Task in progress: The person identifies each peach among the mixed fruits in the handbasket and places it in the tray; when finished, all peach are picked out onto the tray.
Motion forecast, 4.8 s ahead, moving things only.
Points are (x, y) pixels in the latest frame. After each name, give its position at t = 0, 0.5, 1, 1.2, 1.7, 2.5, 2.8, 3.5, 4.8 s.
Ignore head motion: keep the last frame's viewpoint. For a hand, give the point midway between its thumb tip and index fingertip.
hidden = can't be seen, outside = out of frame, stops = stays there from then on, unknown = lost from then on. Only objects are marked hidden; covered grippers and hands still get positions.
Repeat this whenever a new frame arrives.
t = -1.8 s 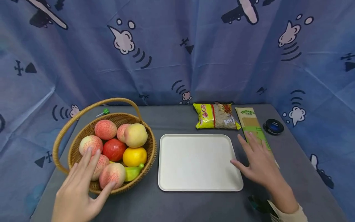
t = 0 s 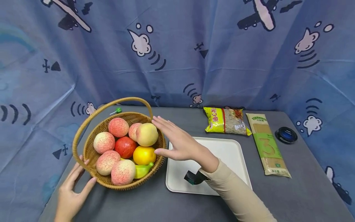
reddish speckled peach: (118, 127) (118, 127) (118, 127) (118, 127) (117, 127) (117, 127) (117, 127) (114, 124) (178, 130)
right hand: (159, 136) (138, 130) (121, 118) (118, 117) (119, 118) (123, 124) (123, 125) (121, 122) (185, 128)

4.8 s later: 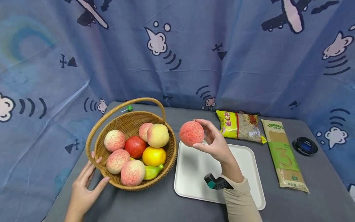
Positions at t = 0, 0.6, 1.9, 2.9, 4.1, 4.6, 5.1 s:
reddish speckled peach: (191, 134) (193, 140) (193, 144) stops
right hand: (199, 132) (199, 138) (200, 140) (175, 135) (119, 128) (119, 131) (121, 133)

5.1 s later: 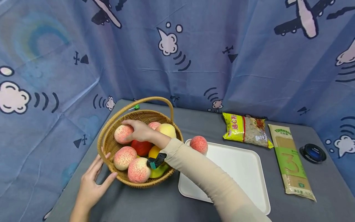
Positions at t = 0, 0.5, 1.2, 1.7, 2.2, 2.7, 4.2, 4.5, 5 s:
pale pink speckled peach: (124, 134) (124, 134) (122, 132) (120, 128) (139, 132) (171, 138) (224, 151) stops
right hand: (129, 130) (129, 131) (126, 130) (125, 126) (144, 128) (176, 135) (227, 147) stops

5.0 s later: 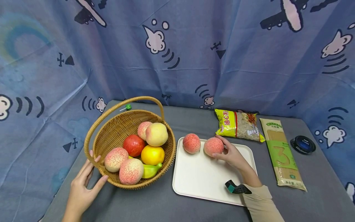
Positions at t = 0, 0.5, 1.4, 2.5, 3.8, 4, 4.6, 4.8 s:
yellow peach with red blush: (156, 134) (156, 134) (156, 134) (156, 135) (158, 132) (170, 132) (218, 138) (231, 141)
right hand: (219, 144) (222, 143) (192, 132) (158, 132) (165, 129) (179, 130) (227, 137) (240, 140)

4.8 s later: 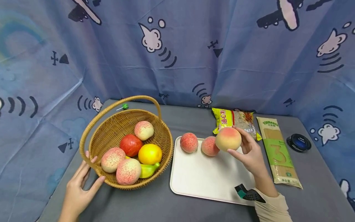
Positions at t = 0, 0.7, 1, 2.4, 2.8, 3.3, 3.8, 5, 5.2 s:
yellow peach with red blush: (229, 140) (235, 149) (236, 151) stops
right hand: (237, 138) (243, 145) (243, 148) (224, 139) (192, 136) (149, 133) (130, 137) (119, 152) (119, 153)

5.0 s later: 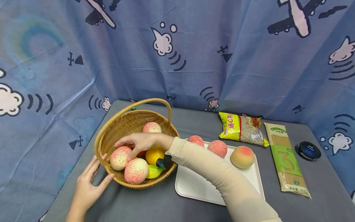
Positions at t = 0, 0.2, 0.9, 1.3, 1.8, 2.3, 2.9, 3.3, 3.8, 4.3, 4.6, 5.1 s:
oval pink speckled peach: (121, 158) (121, 158) (122, 154) (121, 147) (125, 142) (143, 135) (189, 140) (198, 155) (195, 170) (193, 172) stops
right hand: (127, 152) (127, 153) (127, 153) (126, 146) (130, 139) (148, 133) (194, 139) (204, 154) (201, 167) (198, 168) (198, 169) (200, 165)

